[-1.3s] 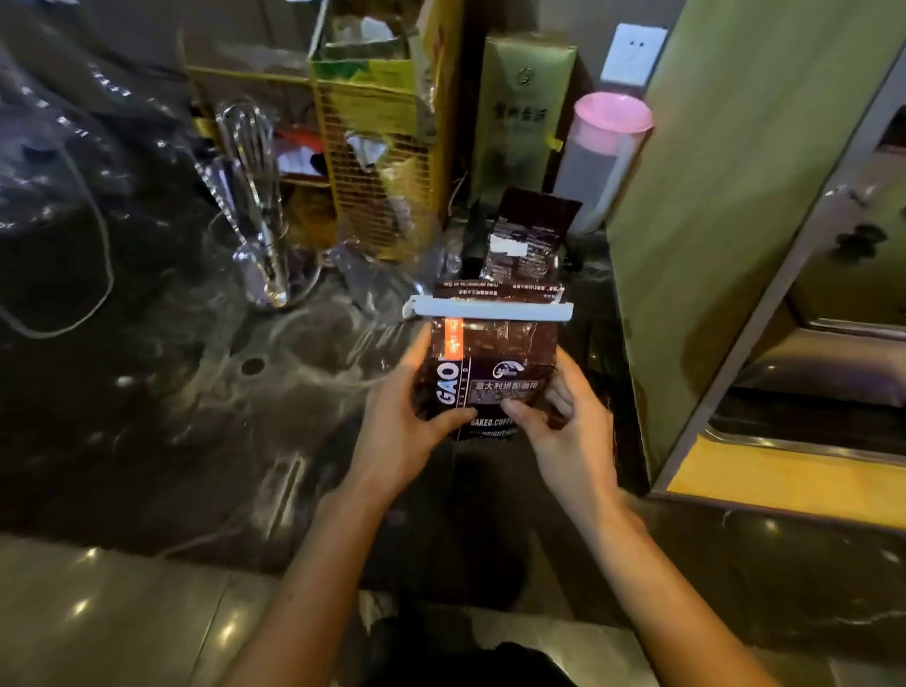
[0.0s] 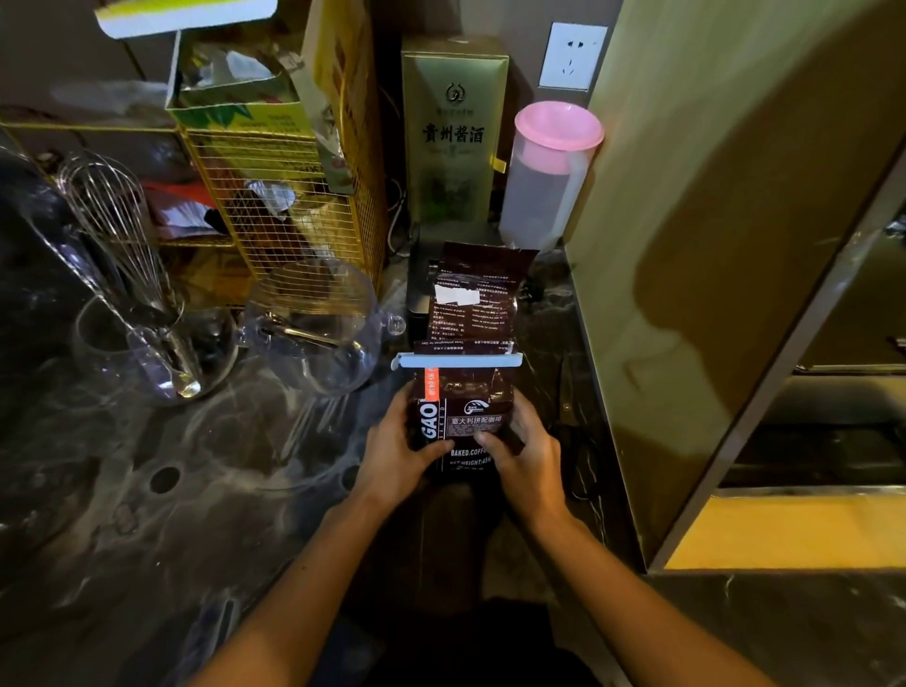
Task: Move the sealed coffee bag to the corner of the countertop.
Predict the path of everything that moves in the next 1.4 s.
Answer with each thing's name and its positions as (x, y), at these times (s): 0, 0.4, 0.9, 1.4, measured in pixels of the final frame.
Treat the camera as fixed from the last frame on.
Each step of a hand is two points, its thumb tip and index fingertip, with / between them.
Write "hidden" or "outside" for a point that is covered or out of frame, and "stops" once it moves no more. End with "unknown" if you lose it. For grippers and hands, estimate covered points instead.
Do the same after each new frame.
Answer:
brown coffee bag with blue clip: (460, 399) (465, 379) stops
left hand: (451, 448)/(421, 382) (452, 431)/(421, 365) (464, 425)/(423, 359) (449, 430)/(418, 371)

